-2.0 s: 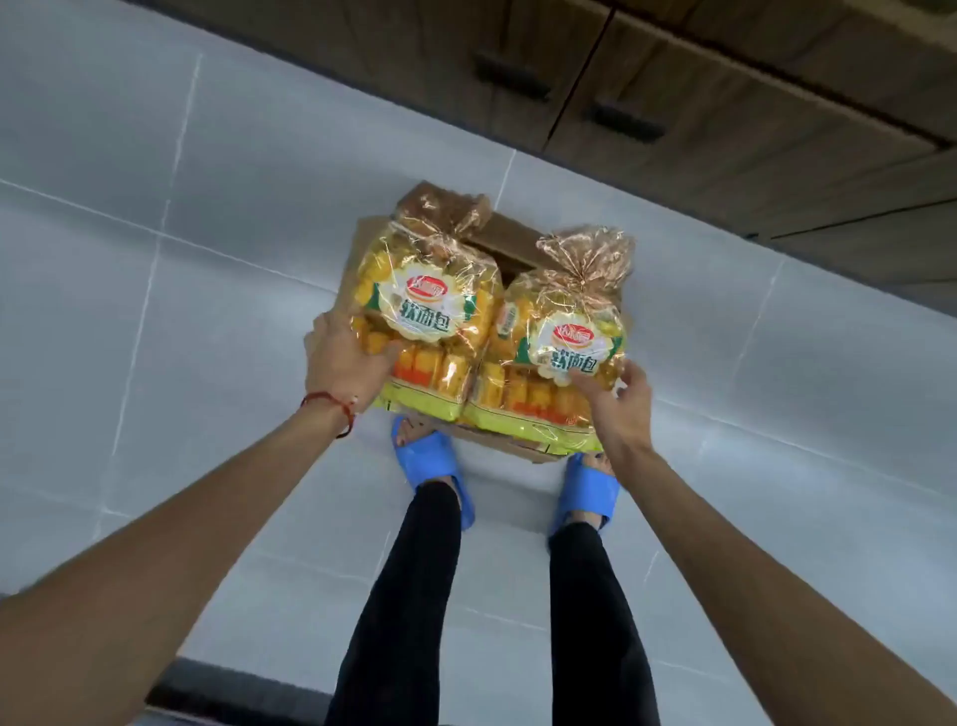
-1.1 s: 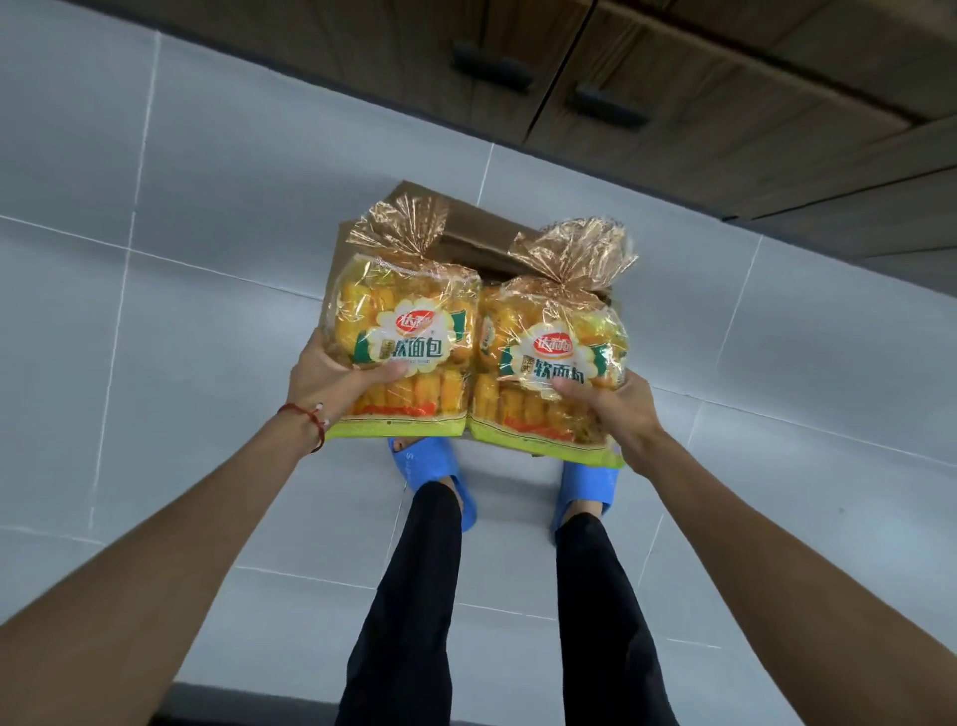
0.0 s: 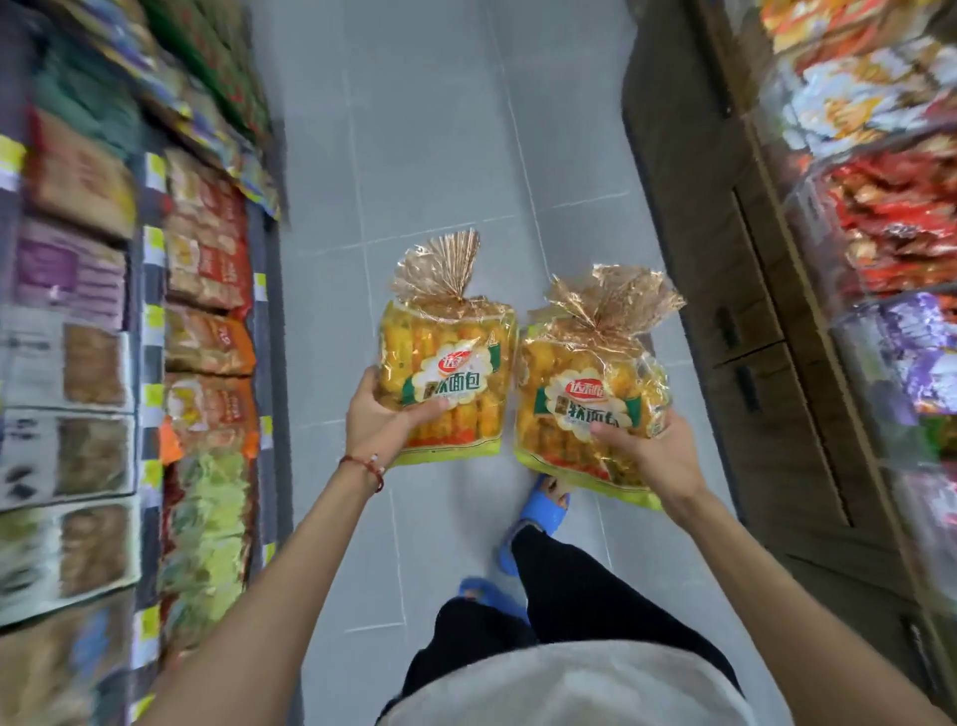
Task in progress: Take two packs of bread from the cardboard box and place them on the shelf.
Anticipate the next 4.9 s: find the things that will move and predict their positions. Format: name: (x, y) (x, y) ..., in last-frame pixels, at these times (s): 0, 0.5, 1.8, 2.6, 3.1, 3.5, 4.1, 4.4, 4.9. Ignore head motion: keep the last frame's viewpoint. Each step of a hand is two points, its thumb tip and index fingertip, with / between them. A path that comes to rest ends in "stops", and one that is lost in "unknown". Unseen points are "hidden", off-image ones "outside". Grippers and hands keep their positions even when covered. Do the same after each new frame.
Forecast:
gold twist-top bread bag: (446, 374) (196, 649) outside outside outside outside outside outside outside
gold twist-top bread bag: (589, 401) (362, 590) outside outside outside outside outside outside outside
left hand: (449, 405)/(409, 370) (217, 686)/(141, 662) outside outside outside outside outside outside outside
right hand: (589, 435)/(608, 401) (400, 605)/(412, 536) outside outside outside outside outside outside outside

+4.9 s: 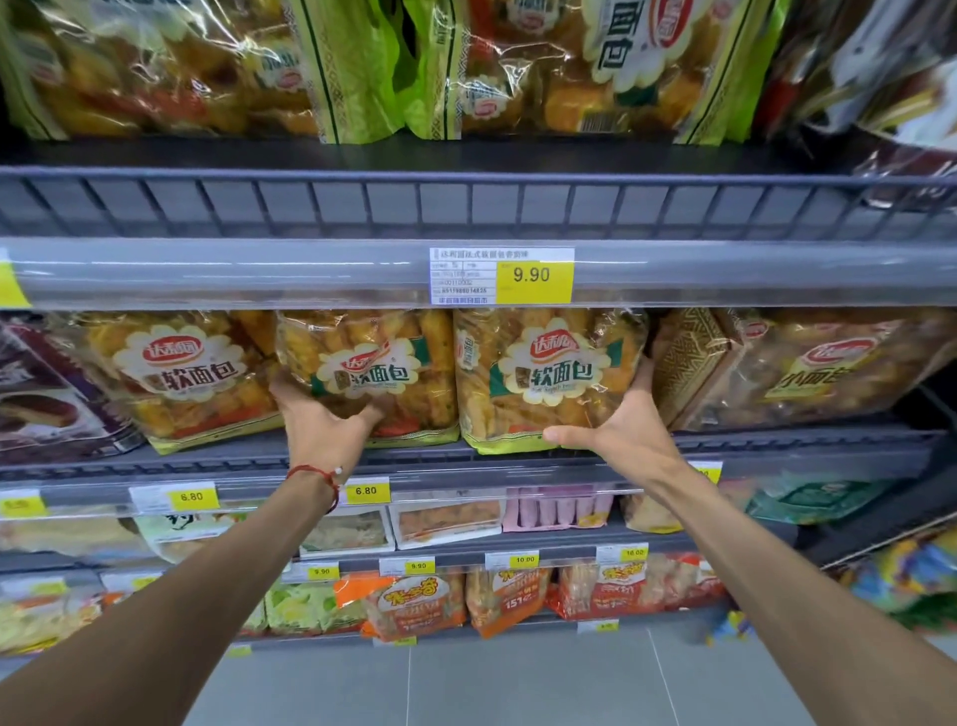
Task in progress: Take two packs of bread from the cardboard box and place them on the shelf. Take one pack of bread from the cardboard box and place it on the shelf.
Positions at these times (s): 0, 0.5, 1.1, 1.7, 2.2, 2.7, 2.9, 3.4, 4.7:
gold twist-top bread bag: (550, 371) (547, 373) (546, 377) (539, 400) stops
left hand: (396, 387)/(303, 359) (363, 388)/(282, 359) (353, 407)/(274, 377) (384, 468)/(316, 433) outside unknown
right hand: (543, 433)/(609, 354) (538, 420)/(601, 370) (529, 430)/(579, 394) (547, 495)/(579, 455) outside unknown

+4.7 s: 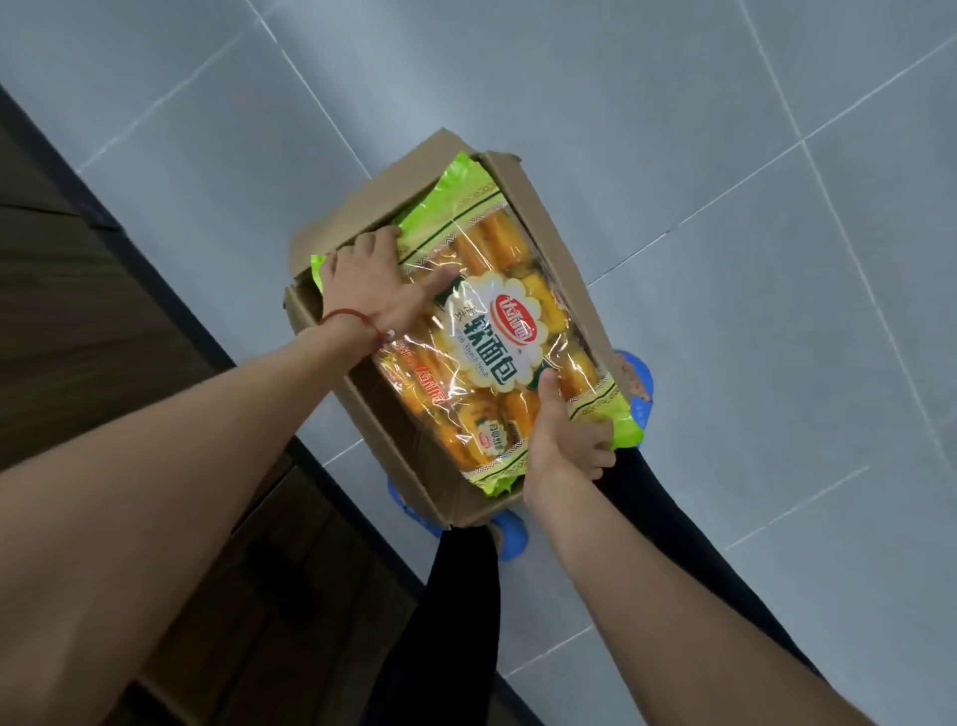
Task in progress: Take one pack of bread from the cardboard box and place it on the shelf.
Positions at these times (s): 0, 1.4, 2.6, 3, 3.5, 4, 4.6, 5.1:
green-edged flat bread pack: (481, 329) outside hidden hidden hidden hidden hidden hidden
left hand: (456, 263)/(399, 230) outside/(812, 81) unknown
right hand: (550, 373)/(601, 425) outside unknown

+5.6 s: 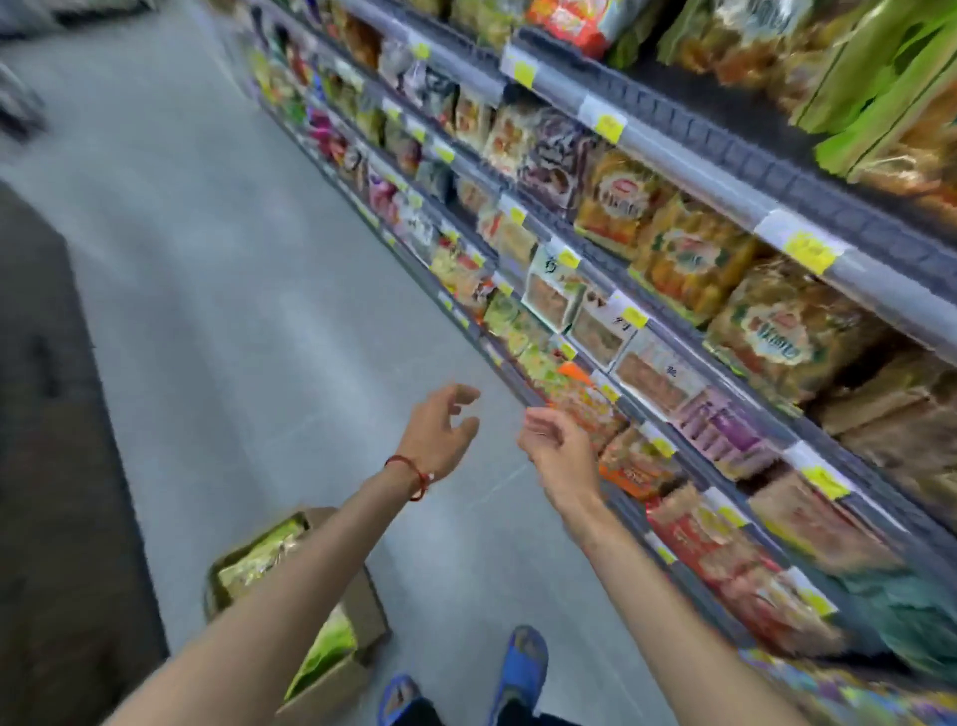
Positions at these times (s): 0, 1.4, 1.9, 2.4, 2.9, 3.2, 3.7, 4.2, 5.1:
green-edged flat bread pack: (287, 606) (287, 606) (288, 596) (292, 597) (270, 606) (276, 588) (303, 563) (387, 480) (677, 55)
left hand: (474, 426)/(476, 404) (219, 621)/(227, 615) (262, 572)/(249, 554) (282, 566)/(267, 549) (257, 576)/(238, 564) (253, 563)/(228, 557) (265, 538)/(246, 528) (344, 453)/(323, 429) (624, 43)/(564, 12)
right hand: (520, 446)/(521, 419) (281, 642)/(278, 655) (307, 616)/(341, 658) (300, 620)/(323, 644) (283, 618)/(317, 641) (306, 593)/(337, 602) (348, 561)/(368, 557) (459, 489)/(507, 478) (790, 56)/(864, 83)

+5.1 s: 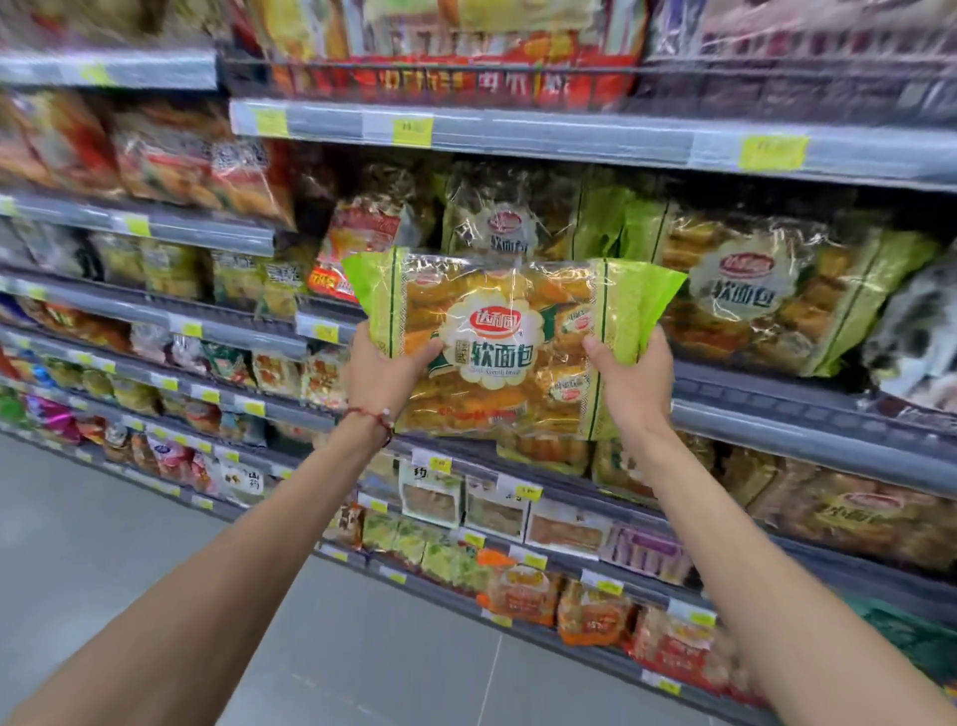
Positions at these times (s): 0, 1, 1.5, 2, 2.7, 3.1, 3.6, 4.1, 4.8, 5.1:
green-edged flat bread pack: (501, 344) (506, 247) (498, 250) (499, 245) (513, 256) stops
left hand: (441, 336)/(364, 315) (465, 243)/(442, 238) (470, 241)/(446, 236) (469, 256)/(428, 247) (426, 468)/(412, 457) outside outside outside outside outside
right hand: (586, 324)/(629, 312) (570, 243)/(626, 238) (565, 250)/(619, 251) (567, 274)/(615, 263) (468, 469)/(458, 450) outside outside outside outside outside

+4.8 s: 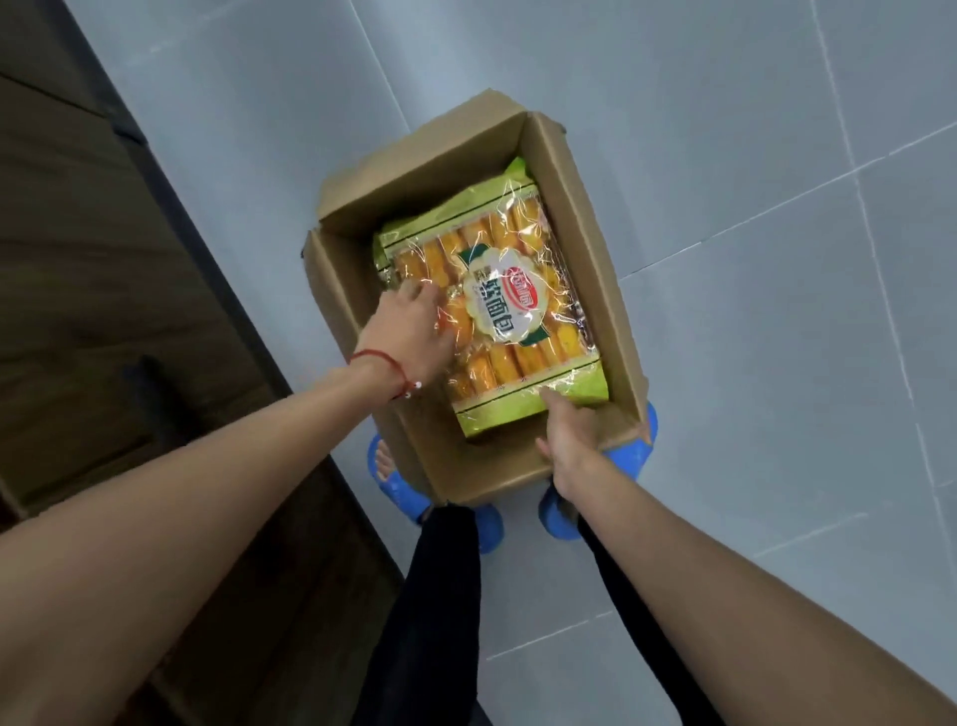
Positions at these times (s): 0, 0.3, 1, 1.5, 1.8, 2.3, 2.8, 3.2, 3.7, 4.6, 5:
green-edged flat bread pack: (493, 299) (496, 300) (479, 327) (635, 306) outside hidden hidden hidden hidden hidden hidden
left hand: (453, 330)/(442, 301) (489, 249)/(443, 193) (453, 263)/(406, 230) (603, 138)/(465, 127) unknown
right hand: (540, 385)/(565, 406) (521, 350)/(553, 389) (523, 382)/(559, 395) (872, 383)/(831, 372) unknown

